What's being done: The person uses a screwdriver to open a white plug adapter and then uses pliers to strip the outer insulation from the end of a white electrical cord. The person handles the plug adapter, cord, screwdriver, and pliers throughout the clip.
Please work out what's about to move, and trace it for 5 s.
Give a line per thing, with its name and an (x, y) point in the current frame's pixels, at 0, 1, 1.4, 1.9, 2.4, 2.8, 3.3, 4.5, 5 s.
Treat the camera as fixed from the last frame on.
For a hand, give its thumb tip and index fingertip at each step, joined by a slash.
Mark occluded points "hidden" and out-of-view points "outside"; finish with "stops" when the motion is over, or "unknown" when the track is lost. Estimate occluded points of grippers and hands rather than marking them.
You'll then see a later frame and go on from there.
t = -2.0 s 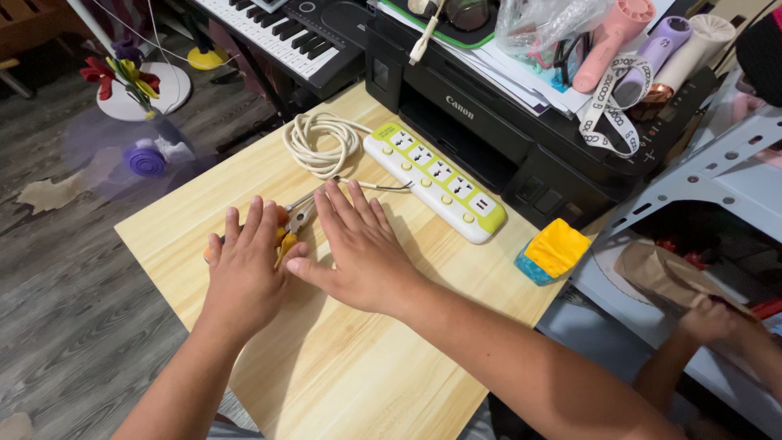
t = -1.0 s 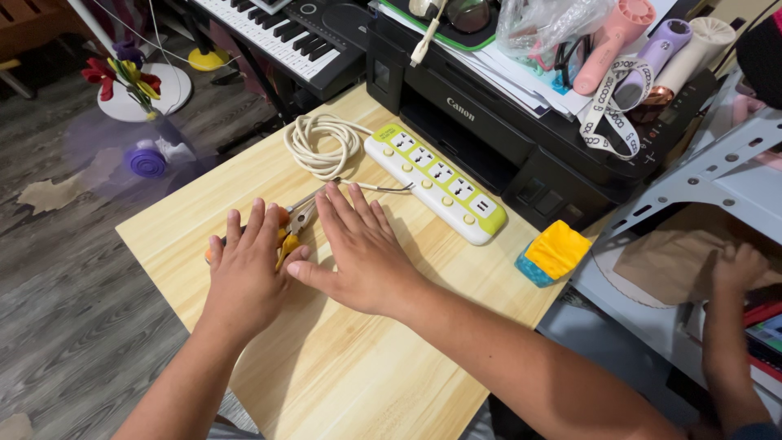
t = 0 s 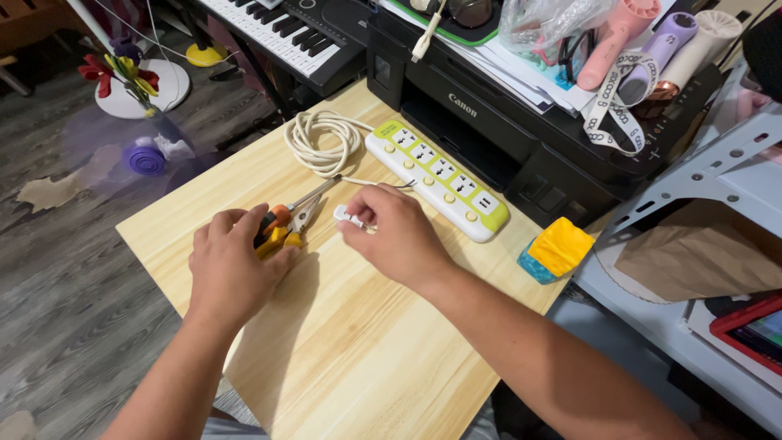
orange and black screwdriver: (277, 216) (276, 223) (276, 221) (273, 221) (249, 210) (298, 265) (307, 253) (296, 253) (296, 253)
white plug adapter: (349, 216) (352, 222) (352, 219) (349, 233) (373, 236) (372, 240) (362, 235) (356, 245) (354, 233)
left hand: (293, 253)/(265, 209) (272, 255)/(260, 225) (265, 256)/(252, 220) (245, 255)/(242, 219) (226, 247)/(223, 213) (280, 312)/(276, 277) (295, 298)/(288, 256) (347, 261)/(344, 229) (346, 240)/(338, 213)
right hand: (338, 224)/(353, 217) (380, 229)/(384, 198) (349, 235)/(360, 201) (352, 247)/(351, 221) (370, 253)/(371, 227) (367, 256)/(372, 233) (362, 249)/(359, 216) (356, 262)/(355, 234) (352, 246)/(361, 224)

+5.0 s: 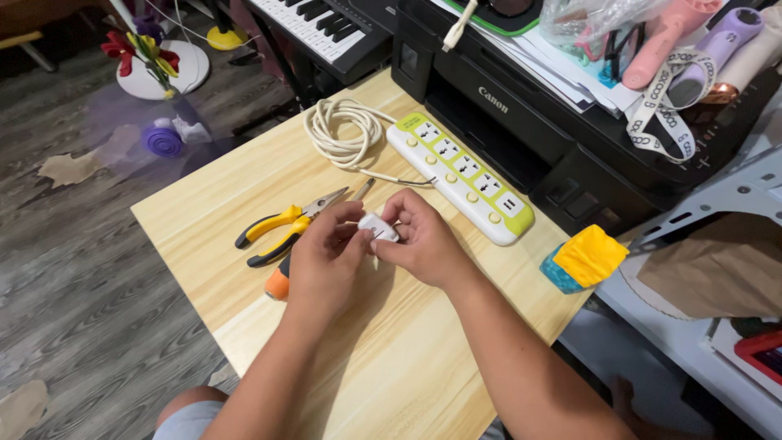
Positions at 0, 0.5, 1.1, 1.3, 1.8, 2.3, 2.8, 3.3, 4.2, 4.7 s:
orange and black screwdriver: (315, 244) (324, 241) (277, 167) (309, 191) (344, 184) (372, 193) (379, 195) (381, 190) (371, 182) (379, 181)
white plug adapter: (378, 229) (399, 217) stops
left hand: (368, 235)/(362, 207) (313, 297)/(303, 244) (242, 191)/(189, 131) (283, 191)/(228, 114) (336, 189)/(306, 110) (356, 214)/(363, 144) (354, 207)/(379, 146) (370, 196)/(376, 126) (377, 192)/(372, 126) (363, 178)/(363, 108)
right hand: (374, 242)/(384, 219) (396, 225)/(391, 196) (394, 230)/(389, 198) (392, 231)/(387, 200) stops

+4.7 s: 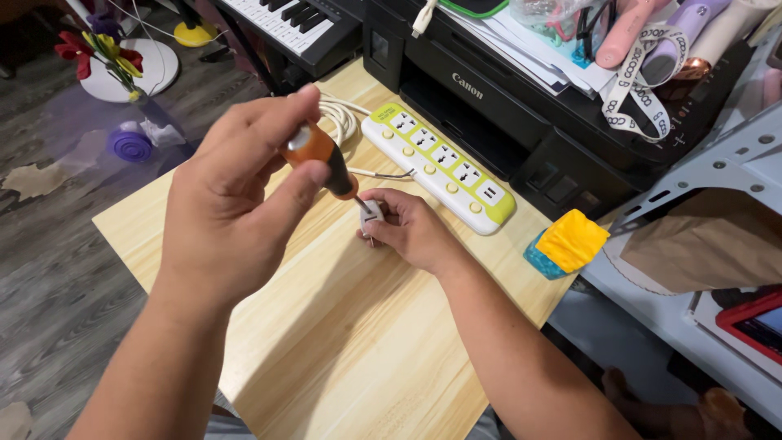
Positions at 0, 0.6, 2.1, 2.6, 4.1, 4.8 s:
orange and black screwdriver: (338, 178) (331, 182) (343, 182) (330, 174) (324, 167) (331, 171)
left hand: (320, 176)/(313, 100) (322, 186)/(313, 103) (350, 181)/(351, 102) (315, 180)/(312, 95) (311, 166)/(291, 80) (323, 171)/(306, 85)

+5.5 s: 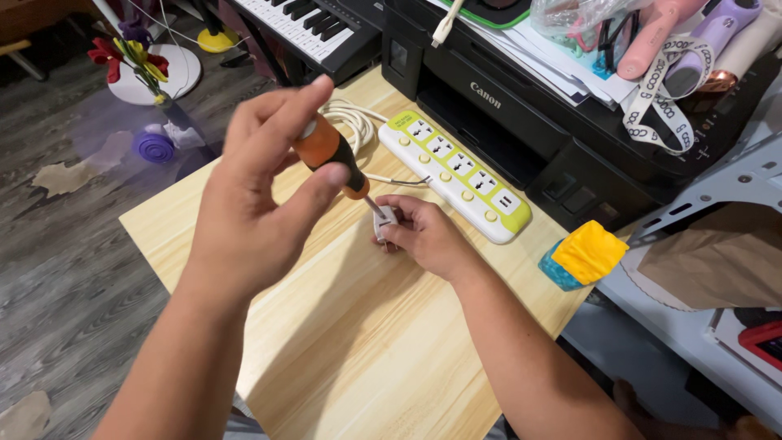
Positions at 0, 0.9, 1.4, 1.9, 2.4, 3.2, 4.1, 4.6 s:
orange and black screwdriver: (348, 176) (351, 176) (330, 184) (334, 179) (333, 179) (333, 180) (323, 175) (287, 193)
left hand: (342, 176)/(327, 87) (333, 179)/(315, 96) (320, 181)/(294, 97) (309, 192)/(283, 101) (313, 181)/(282, 95) (334, 178)/(301, 95) (321, 181)/(270, 103) (276, 218)/(220, 203)

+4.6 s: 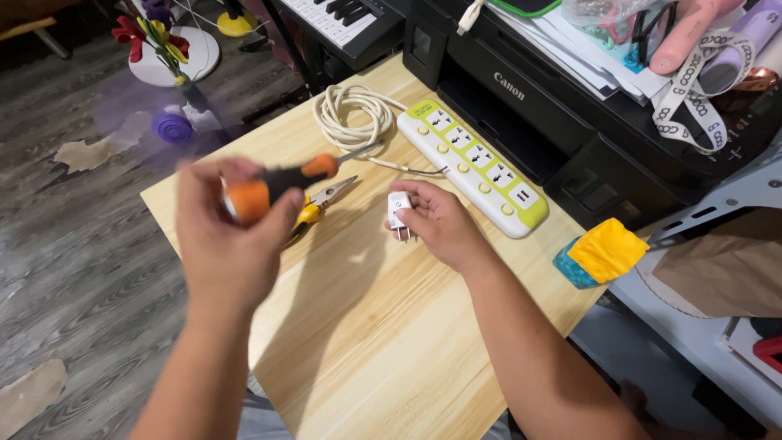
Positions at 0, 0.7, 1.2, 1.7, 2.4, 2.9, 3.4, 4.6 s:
orange and black screwdriver: (305, 175) (330, 214) (328, 219) (328, 219) (328, 219) (333, 219) (324, 150) (349, 158)
left hand: (295, 199)/(242, 180) (323, 251)/(314, 241) (389, 208)/(381, 198) (378, 209)/(378, 191) (385, 209)/(379, 196) (306, 267)/(313, 218) (303, 145)/(268, 78) (330, 143)/(304, 74)
right hand: (399, 213)/(390, 191) (394, 225)/(395, 190) (401, 212)/(388, 180) (392, 220)/(380, 186) (412, 202)/(393, 188) (401, 210)/(389, 187) stops

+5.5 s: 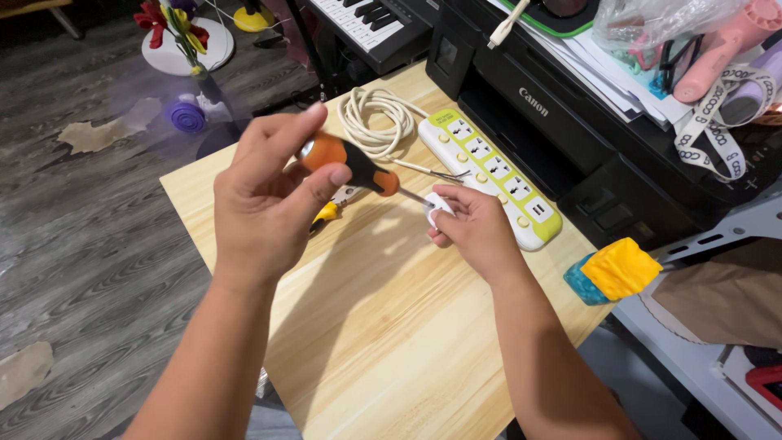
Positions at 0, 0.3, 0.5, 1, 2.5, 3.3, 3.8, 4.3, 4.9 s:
orange and black screwdriver: (370, 176) (360, 177) (356, 176) (352, 178) (347, 179) (354, 172) stops
white plug adapter: (439, 209) (434, 211) (432, 210) (425, 214) (415, 218) stops
left hand: (342, 169)/(321, 106) (323, 163)/(293, 107) (310, 170)/(284, 107) (308, 176)/(281, 106) (328, 177)/(285, 105) (318, 166)/(287, 98) (320, 174)/(288, 105) (308, 163)/(285, 96) (312, 167)/(289, 99)
right hand: (434, 214)/(432, 190) (429, 219)/(428, 190) (426, 224)/(428, 190) (423, 229)/(422, 195) (418, 227)/(413, 199) stops

